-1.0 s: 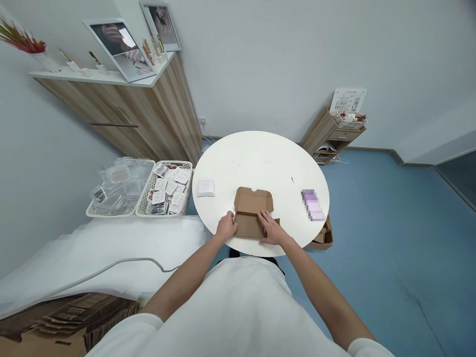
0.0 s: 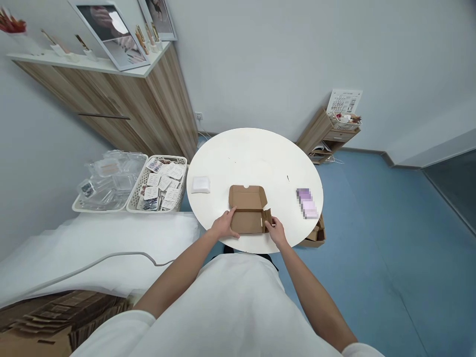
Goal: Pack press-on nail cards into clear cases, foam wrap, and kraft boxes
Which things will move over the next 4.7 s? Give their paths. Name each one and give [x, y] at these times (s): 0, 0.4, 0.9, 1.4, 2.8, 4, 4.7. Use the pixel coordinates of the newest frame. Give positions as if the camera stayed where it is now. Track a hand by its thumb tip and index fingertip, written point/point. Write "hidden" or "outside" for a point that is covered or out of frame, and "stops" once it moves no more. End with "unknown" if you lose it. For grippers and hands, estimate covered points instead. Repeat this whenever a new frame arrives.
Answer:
kraft mailer box: [248, 211] [249, 211] [256, 208] [263, 201] [264, 189] stops
white foam-wrapped packet: [201, 184] [201, 184] [201, 184] [201, 184] [201, 184] [226, 186] [265, 197]
left hand: [239, 238]/[236, 208] [242, 238]/[238, 208] [250, 234]/[241, 212] [250, 221]/[248, 212] [200, 197]/[186, 195] [220, 193]/[219, 189] [257, 205]/[256, 200]
right hand: [267, 222]/[266, 217] [264, 221]/[266, 220] [271, 222]/[273, 219] [280, 216]/[277, 212] [237, 199]/[238, 189] [235, 190]/[236, 183] [273, 204]/[270, 194]

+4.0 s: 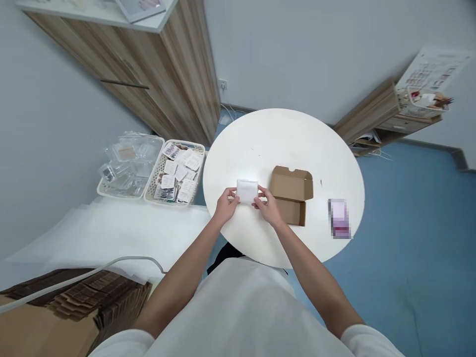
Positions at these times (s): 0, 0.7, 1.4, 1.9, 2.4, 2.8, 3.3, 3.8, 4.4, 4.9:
kraft mailer box: [290, 197] [290, 197] [290, 197] [290, 203] [292, 203] [291, 218] [286, 218] [284, 219] [296, 225] [295, 219]
white foam-wrapped packet: [247, 191] [291, 209] [296, 219] [296, 222] [296, 222] [296, 222] hidden hidden hidden hidden
left hand: [239, 197]/[238, 190] [280, 214]/[279, 206] [279, 217]/[276, 212] [278, 190]/[274, 194] [266, 189]/[272, 194] [268, 208]/[272, 209] [274, 223]/[266, 213] [270, 226]/[265, 218] [284, 227]/[279, 223] [280, 219]/[277, 214]
right hand: [256, 198]/[258, 187] [299, 216]/[297, 203] [303, 219]/[299, 211] [322, 188]/[307, 191] [325, 199]/[312, 194] [329, 219]/[312, 212] [309, 228]/[305, 219] [306, 229]/[304, 221] [320, 224]/[312, 223] [319, 218]/[314, 223]

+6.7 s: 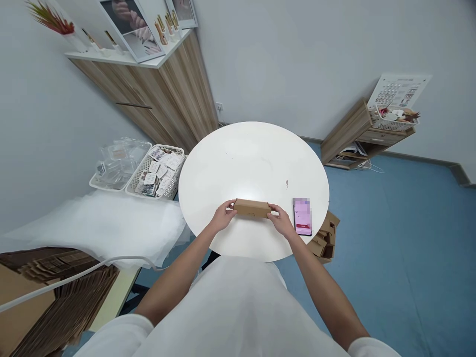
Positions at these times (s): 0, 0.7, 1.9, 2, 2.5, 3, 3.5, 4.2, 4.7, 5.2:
kraft mailer box: [251, 209] [249, 217] [273, 238] [279, 240] [331, 250] [325, 239] [325, 239] hidden hidden hidden
left hand: [236, 211]/[236, 202] [237, 221]/[232, 215] [249, 247]/[248, 227] [260, 248]/[260, 229] [357, 265]/[348, 240] [335, 267]/[324, 255] [289, 264]/[284, 256] [232, 248]/[232, 242] [199, 246]/[198, 240] [171, 217]/[172, 214]
right hand: [269, 214]/[268, 205] [267, 224]/[271, 217] [281, 259]/[287, 252] [293, 264]/[298, 257] [383, 288]/[388, 284] [363, 275]/[363, 265] [302, 235]/[304, 223] [267, 232]/[269, 219] [226, 224]/[222, 213] [195, 217]/[193, 212]

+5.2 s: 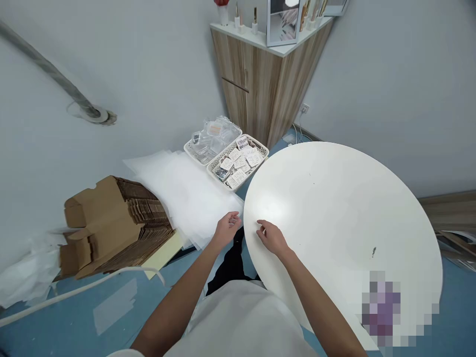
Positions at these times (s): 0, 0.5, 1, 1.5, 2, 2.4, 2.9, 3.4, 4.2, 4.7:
card of dark red press-on nails: hidden [239, 172] [240, 164] [240, 165] [280, 217] [323, 272] [322, 292] [332, 299] [318, 281] [286, 239]
left hand: [240, 219]/[239, 213] [235, 175]/[235, 171] [239, 170]/[237, 165] [235, 170]/[233, 165] [279, 230]/[279, 222] [317, 274]/[312, 277] [316, 287]/[314, 289] [315, 311]/[326, 274] [305, 291]/[314, 264] [277, 246]/[281, 227]
right hand: [260, 230]/[257, 222] [242, 181]/[240, 178] [241, 169]/[242, 164] [244, 171]/[248, 169] [282, 232]/[280, 230] [318, 291]/[315, 283] [327, 314]/[343, 285] [334, 324]/[346, 293] [319, 301]/[329, 274] [290, 257]/[299, 235]

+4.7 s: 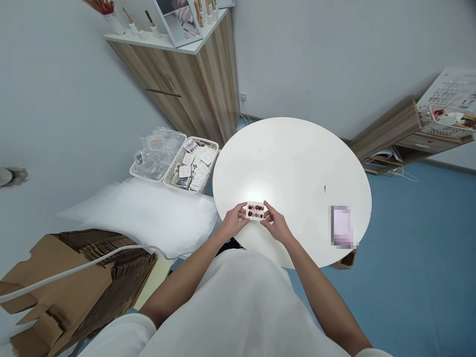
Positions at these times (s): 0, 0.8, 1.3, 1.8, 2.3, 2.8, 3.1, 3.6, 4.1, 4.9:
card of dark red press-on nails: [255, 210] [230, 199] [228, 196] [228, 185] stops
clear hinged plastic case: hidden hidden hidden hidden hidden hidden hidden [164, 159] [167, 160] [227, 189]
left hand: [250, 219]/[248, 203] [225, 205]/[226, 193] [222, 206]/[221, 193] [222, 196]/[221, 182] [220, 202]/[218, 190] [203, 215]/[202, 208] [172, 197]/[169, 192] [162, 163]/[158, 158] [168, 165]/[163, 158] [218, 192]/[215, 185]
right hand: [263, 222]/[265, 202] [233, 206]/[235, 194] [230, 206]/[237, 196] [227, 196]/[235, 186] [232, 205]/[237, 195] [229, 215]/[228, 209] [201, 197]/[201, 192] [171, 165]/[173, 155] [167, 167]/[170, 152] [234, 189]/[238, 177]

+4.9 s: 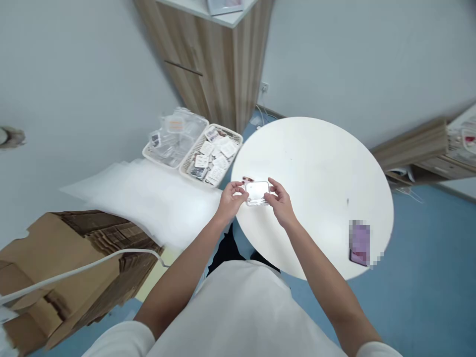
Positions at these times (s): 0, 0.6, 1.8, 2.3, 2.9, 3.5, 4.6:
clear hinged plastic case: [257, 192] [338, 260] [330, 256] [337, 261] [333, 262] [328, 250] [304, 232]
left hand: [248, 194]/[243, 185] [336, 265]/[327, 258] [320, 271]/[325, 237] [326, 277]/[331, 243] [319, 267]/[318, 253] [316, 266]/[315, 250] [293, 241]/[294, 232]
right hand: [267, 194]/[269, 180] [348, 257]/[340, 242] [337, 278]/[339, 257] [343, 284]/[346, 263] [352, 271]/[347, 255] [355, 256]/[336, 248] [311, 248]/[311, 240]

